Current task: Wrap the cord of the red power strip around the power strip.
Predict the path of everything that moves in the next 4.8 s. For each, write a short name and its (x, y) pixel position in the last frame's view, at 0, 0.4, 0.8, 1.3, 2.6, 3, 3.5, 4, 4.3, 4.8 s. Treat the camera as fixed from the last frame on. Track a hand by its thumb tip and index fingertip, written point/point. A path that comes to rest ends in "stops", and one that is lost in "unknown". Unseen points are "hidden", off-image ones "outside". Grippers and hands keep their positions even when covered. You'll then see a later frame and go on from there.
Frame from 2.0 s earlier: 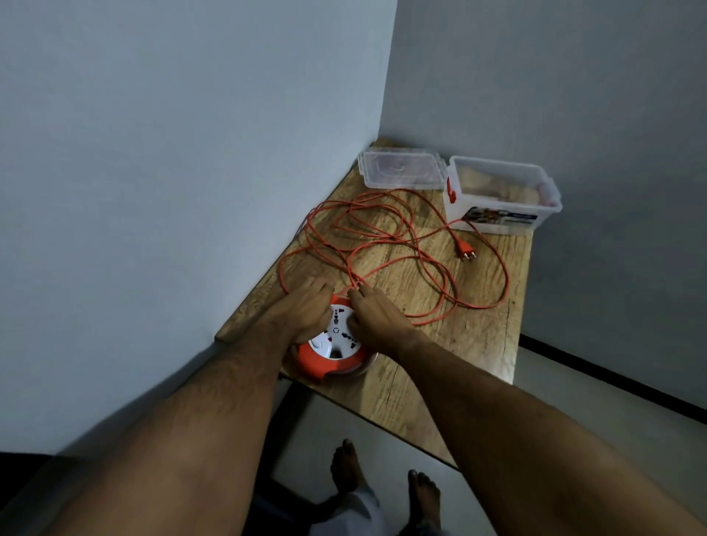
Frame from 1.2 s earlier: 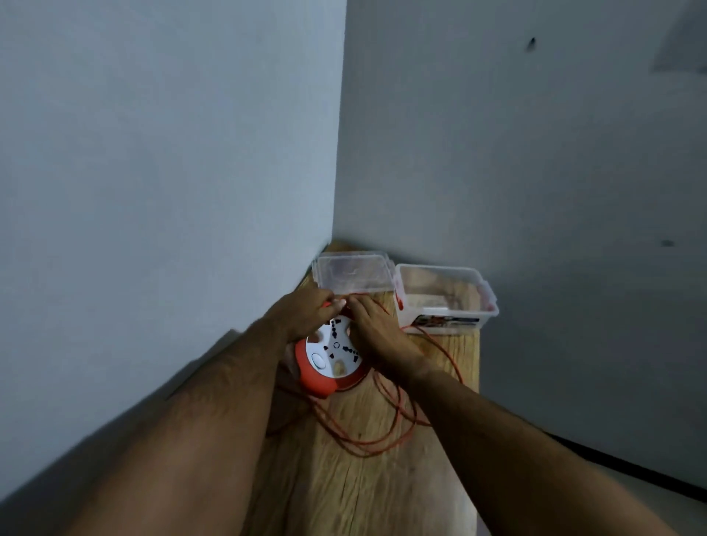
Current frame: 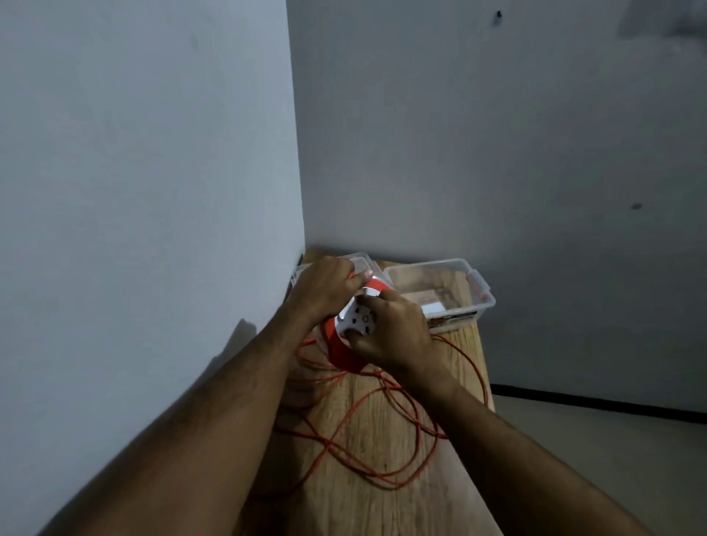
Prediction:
red and white round power strip reel with cord: (358, 323) (372, 350) (359, 354) (361, 335) (356, 321) (367, 321) (363, 313) (366, 314) (366, 308) (360, 306)
left hand: (368, 267)/(354, 278) (356, 292)/(344, 318) (349, 293)/(341, 320) (373, 278)/(350, 292) (380, 263)/(360, 283) (390, 265)/(364, 282) (378, 255)/(353, 274) (381, 254)/(361, 273) (377, 246)/(356, 267) (371, 243)/(354, 262)
right hand: (346, 332)/(356, 300) (365, 343)/(382, 345) (354, 392)/(345, 333) (351, 316)/(380, 326) (359, 332)/(358, 305) (355, 344)/(366, 301) (360, 285)/(374, 304) (347, 337)/(364, 287) (351, 291)/(380, 285) (352, 335)/(352, 302)

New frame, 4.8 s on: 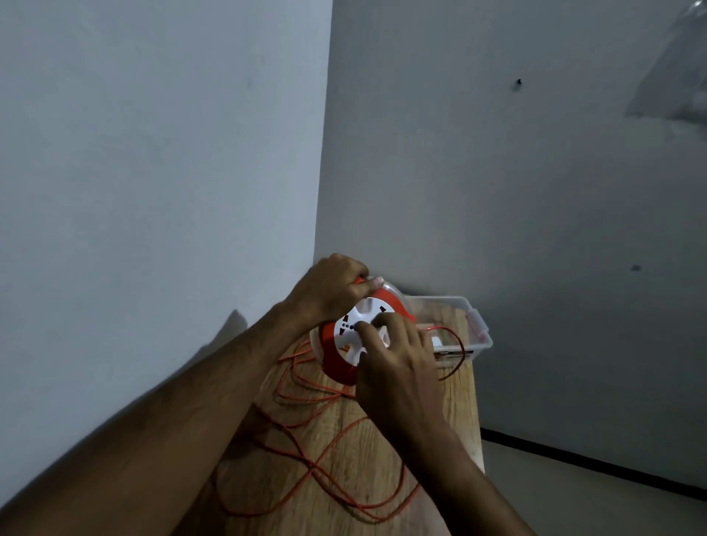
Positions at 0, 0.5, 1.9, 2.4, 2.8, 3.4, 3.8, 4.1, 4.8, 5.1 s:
red and white round power strip reel with cord: (365, 332) (364, 339) (361, 327) (337, 329) (333, 326) (320, 328) (313, 333) (308, 335) stops
left hand: (382, 273)/(363, 288) (389, 283)/(364, 299) (377, 267)/(355, 291) (354, 269)/(334, 288) (343, 268)/(326, 287) (330, 267)/(308, 292) (322, 270)/(304, 296) (312, 271)/(291, 301) (315, 277)/(294, 304) (302, 276)/(278, 308)
right hand: (354, 359)/(358, 327) (367, 368)/(346, 341) (343, 309)/(368, 307) (344, 370)/(326, 315) (310, 320)/(336, 308) (318, 375)/(308, 317) (292, 347)/(314, 303) (291, 331)/(313, 310) (293, 365)/(303, 317) (298, 326)/(323, 307)

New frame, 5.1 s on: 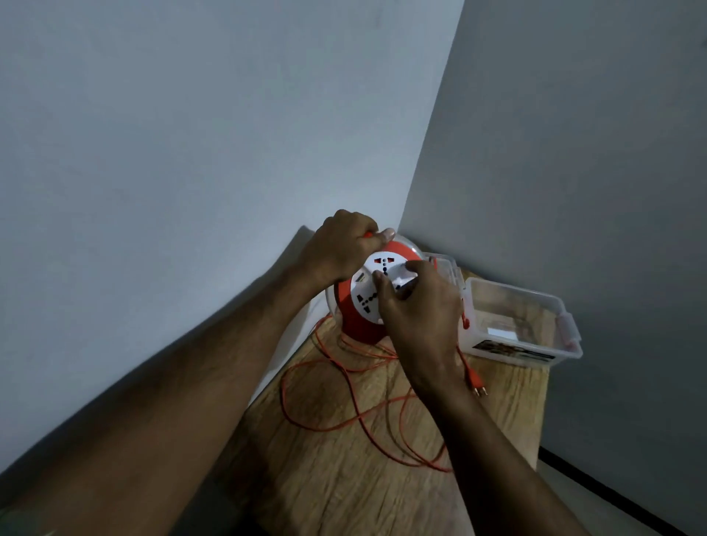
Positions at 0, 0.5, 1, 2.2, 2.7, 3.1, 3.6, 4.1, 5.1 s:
red and white round power strip reel with cord: (382, 287) (373, 312) (380, 302) (381, 295) (379, 299) (385, 295) (379, 299) (384, 296) (384, 293)
left hand: (391, 227)/(361, 254) (385, 250)/(353, 275) (398, 239)/(369, 267) (397, 235)/(374, 260) (402, 241)/(372, 264) (401, 234)/(374, 259) (400, 238)/(372, 262) (400, 233)/(377, 259) (401, 233)/(376, 258)
right hand: (377, 271)/(404, 261) (378, 346)/(364, 295) (365, 294)/(400, 274) (365, 296)/(390, 273) (376, 340)/(371, 287) (364, 276)/(397, 272) (381, 342)/(368, 285) (365, 276)/(402, 271) (365, 274)/(406, 269)

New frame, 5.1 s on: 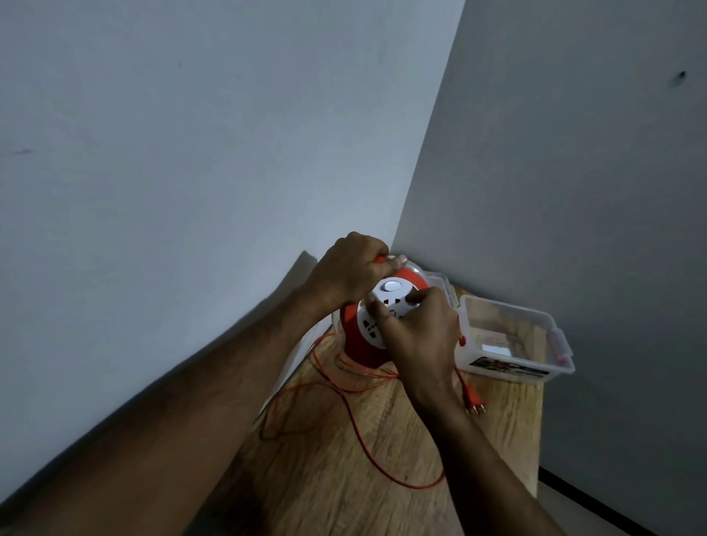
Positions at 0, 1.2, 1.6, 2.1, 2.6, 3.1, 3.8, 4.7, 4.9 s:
right hand: (371, 294)/(409, 289) (381, 299)/(408, 302) (376, 361)/(380, 300) (376, 298)/(410, 295) (387, 359)/(377, 302) (367, 304)/(395, 287) (373, 360)/(377, 304) (381, 361)/(371, 308) (367, 347)/(380, 298)

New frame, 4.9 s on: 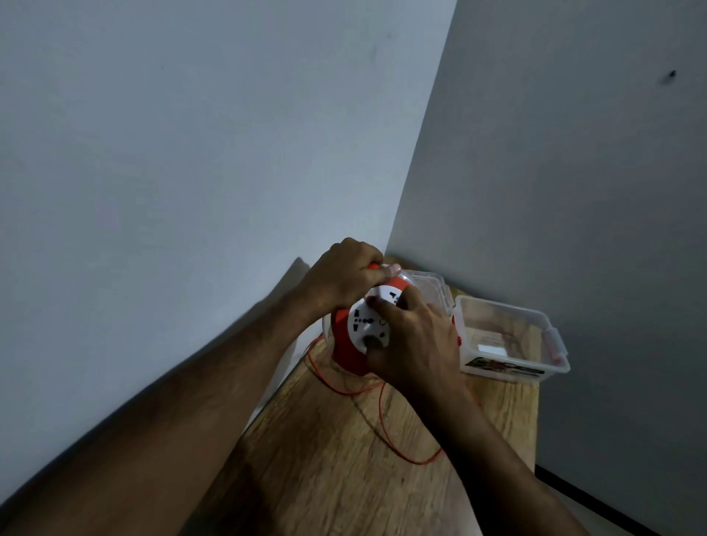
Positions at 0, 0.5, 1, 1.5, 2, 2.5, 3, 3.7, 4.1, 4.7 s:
left hand: (399, 263)/(373, 281) (391, 256)/(364, 281) (398, 261)/(372, 280) (403, 255)/(375, 279) (399, 261)/(368, 282) (397, 254)/(373, 281) (397, 260)/(364, 283) (392, 247)/(369, 276) (397, 256)/(365, 281) (397, 253)/(375, 280)
right hand: (361, 351)/(374, 302) (359, 331)/(380, 295) (379, 364)/(360, 309) (361, 304)/(390, 287) (384, 368)/(368, 312) (364, 302)/(402, 286) (378, 368)/(366, 311) (374, 331)/(388, 292) (378, 359)/(369, 303) (374, 308)/(402, 290)

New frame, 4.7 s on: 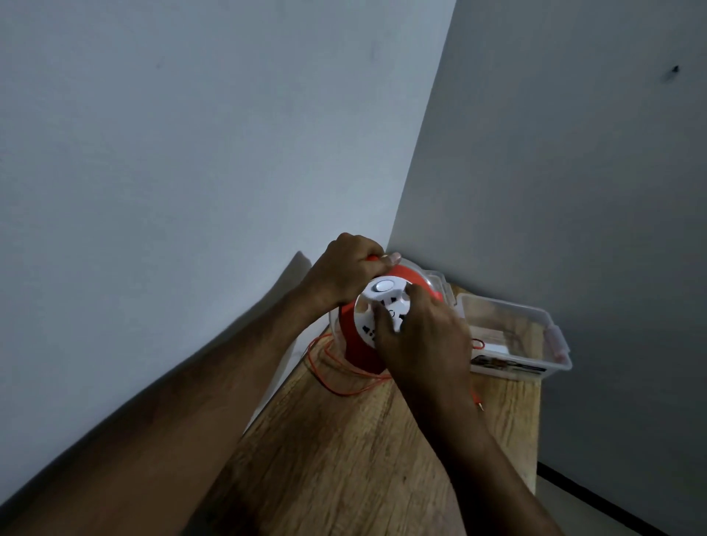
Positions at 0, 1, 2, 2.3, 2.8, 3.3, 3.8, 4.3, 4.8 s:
right hand: (375, 307)/(403, 288) (360, 313)/(396, 290) (362, 314)/(397, 293) (385, 365)/(369, 308) (368, 351)/(382, 299) (376, 362)/(373, 307) (375, 361)/(372, 309) (371, 328)/(397, 292) (381, 370)/(368, 314)

